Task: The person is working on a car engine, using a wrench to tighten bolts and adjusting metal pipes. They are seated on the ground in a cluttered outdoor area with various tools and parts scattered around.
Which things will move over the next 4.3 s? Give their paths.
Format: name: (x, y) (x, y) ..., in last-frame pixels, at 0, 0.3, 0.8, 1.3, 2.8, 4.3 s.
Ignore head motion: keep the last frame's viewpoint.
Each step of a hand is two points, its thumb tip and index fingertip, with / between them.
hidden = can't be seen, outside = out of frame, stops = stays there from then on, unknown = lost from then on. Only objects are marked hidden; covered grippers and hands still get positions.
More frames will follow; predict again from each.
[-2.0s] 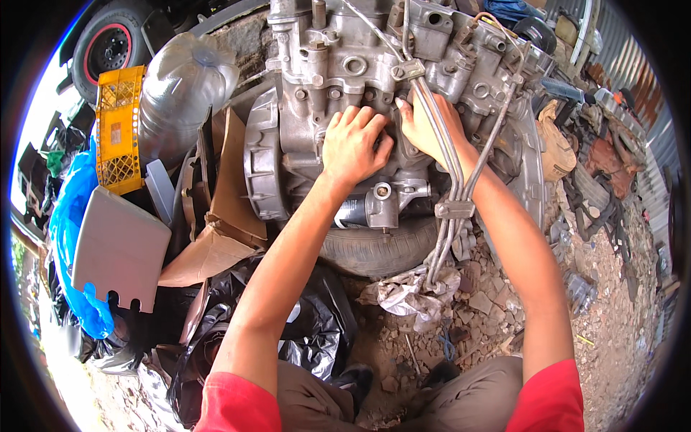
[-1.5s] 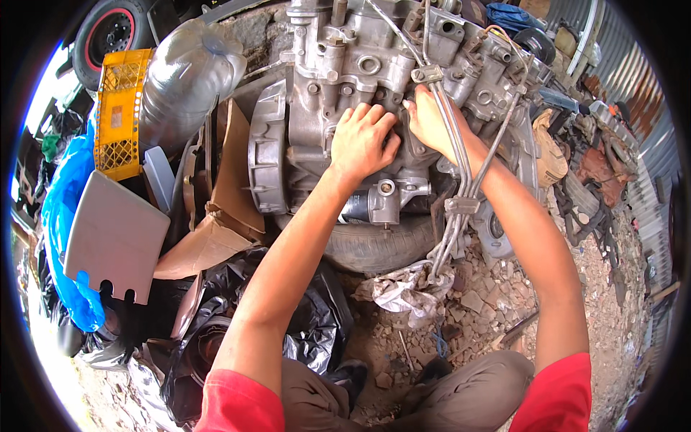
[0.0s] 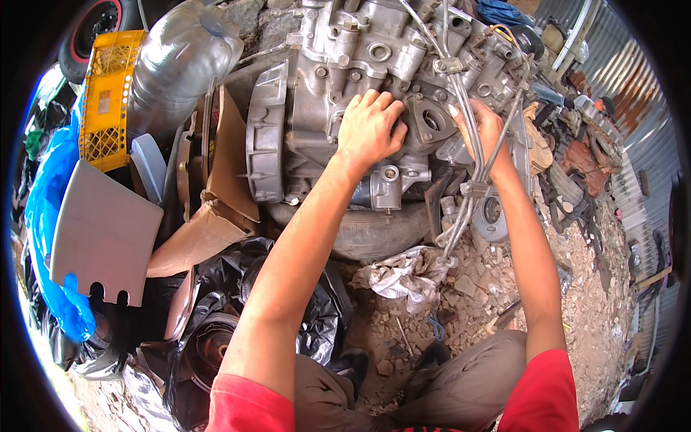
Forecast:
bundle of bent metal pipes: (476, 176) (476, 176) (476, 176) (476, 176) (462, 164) (478, 168)
left hand: (401, 125)/(398, 111) (402, 124)/(398, 112) (401, 126)/(399, 112) (401, 129)/(400, 114) (410, 131)/(404, 122) (446, 42)/(454, 68)
right hand: (451, 112)/(459, 119) (455, 122)/(461, 122) (467, 112)/(469, 120) (459, 124)/(466, 120) (497, 143)/(483, 171) (454, 154)/(450, 158)

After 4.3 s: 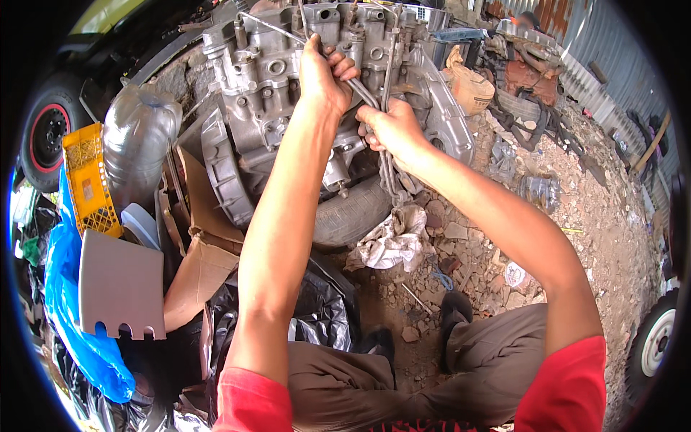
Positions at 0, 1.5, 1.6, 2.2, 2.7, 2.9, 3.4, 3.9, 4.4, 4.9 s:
bundle of bent metal pipes: (374, 113) (378, 129) (381, 129) (375, 127) stops
left hand: (316, 36)/(328, 52) (379, 108)/(394, 112) (384, 112)/(400, 115) (413, 187)/(412, 194) (412, 237)/(404, 227) (397, 244)/(394, 229) (381, 248)/(393, 243) (382, 255)/(386, 243) (357, 245)/(357, 239) (378, 265)/(372, 263)
right hand: (359, 114)/(359, 120) (459, 145)/(451, 155) (459, 152)/(454, 160) (452, 278)/(457, 272) (453, 244)/(448, 240) (450, 253)/(444, 249) (450, 248)/(440, 239) (445, 249)/(438, 245) (451, 254)/(450, 249) (452, 269)/(453, 261)

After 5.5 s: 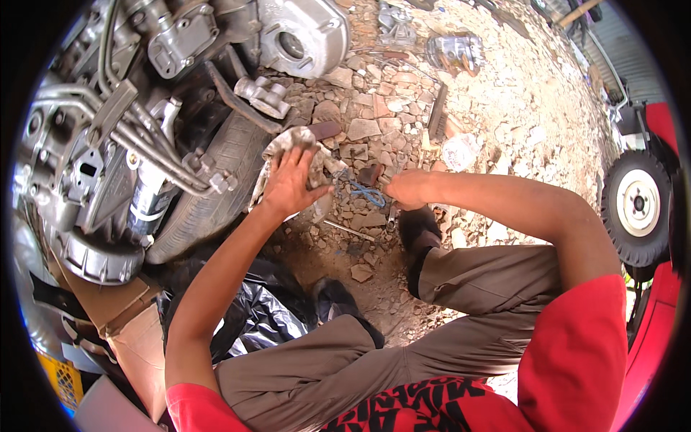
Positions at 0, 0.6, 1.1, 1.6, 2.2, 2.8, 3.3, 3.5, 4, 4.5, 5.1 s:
stained white rag: (292, 167) (282, 211) (274, 219) (264, 239) (261, 239) (259, 241) (258, 237) (259, 237) (260, 236) (262, 238) (262, 244)
white squeeze tube: (333, 165) (333, 165) (333, 165) (333, 165) (333, 165) (332, 151) (320, 168) (290, 168) (291, 162) stops
left hand: (326, 182)/(314, 144) (320, 208)/(301, 202) (302, 219)/(290, 213) (291, 242)/(279, 225) (302, 250)/(293, 227) (305, 246)/(295, 227) (305, 247)/(295, 229) (306, 248)/(296, 229) (306, 246)/(297, 227) (303, 234)/(293, 215) (317, 187)/(310, 173)
right hand: (399, 207)/(405, 198) (440, 120)/(445, 113) (411, 161)/(415, 154) (383, 176)/(374, 169) (332, 174)/(327, 173) (353, 160)/(352, 147) (328, 171)/(326, 165) (311, 163)/(310, 159) (376, 184)/(370, 172) (354, 167)/(345, 156) (353, 155)/(353, 150)

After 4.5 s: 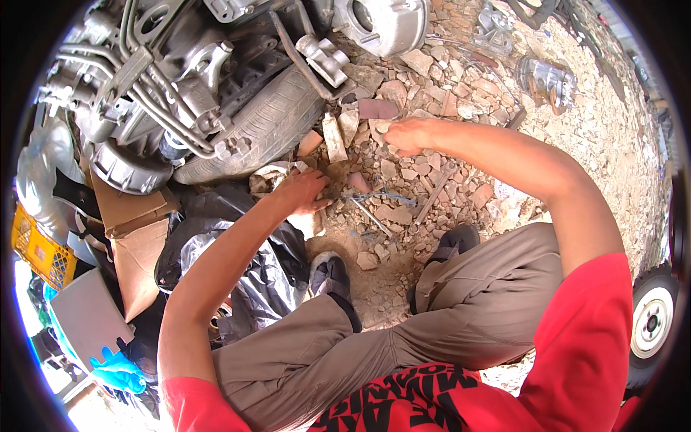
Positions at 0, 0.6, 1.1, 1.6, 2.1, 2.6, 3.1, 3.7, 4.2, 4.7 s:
bunch of silver wrenches: (456, 32) (456, 32) (456, 32) (456, 32) (456, 32) (439, 17) (504, 26) (484, 45) (471, 68) (402, 170)
left hand: (328, 203)/(326, 182) (358, 163)/(356, 147) (373, 160)/(371, 147) (403, 151)/(404, 136) (384, 176)/(382, 166) (381, 175)/(379, 172) (407, 162)/(405, 166) (389, 168)/(389, 166) (356, 154)/(351, 146) (398, 241)/(394, 231)
right hand: (402, 157)/(399, 143) (405, 145)/(408, 141) (476, 83)/(474, 75) (502, 92)/(504, 86) (448, 45)/(445, 44) (426, 42)/(425, 42) (469, 32)/(469, 46) (474, 62)/(479, 67) (461, 79)/(458, 87) (409, 175)/(418, 167)

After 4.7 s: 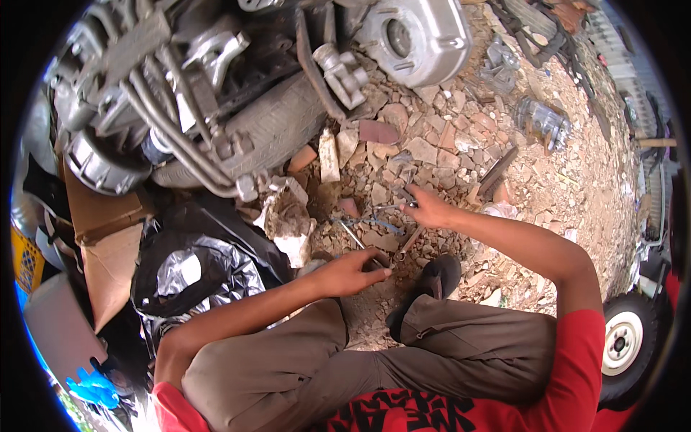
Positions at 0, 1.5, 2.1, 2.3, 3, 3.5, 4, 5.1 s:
bunch of silver wrenches: (397, 201) (410, 217) stops
single steel wrench: hidden (361, 149) (303, 91) (291, 49) (277, 24) (252, 17) (249, 20) (434, 206)
left hand: (389, 272)/(382, 260) (362, 177)/(349, 161) (282, 108)/(274, 103) (266, 75)/(257, 65) (252, 53)/(244, 49) (221, 40)/(215, 27) (220, 49)/(216, 44) (353, 261)/(352, 240)
right hand: (400, 203)/(408, 195) (377, 118)/(365, 121) (345, 73)/(329, 65) (331, 34)/(322, 26) outside (285, 6)/(280, 6) (278, 7)/(272, 7) (421, 191)/(424, 182)

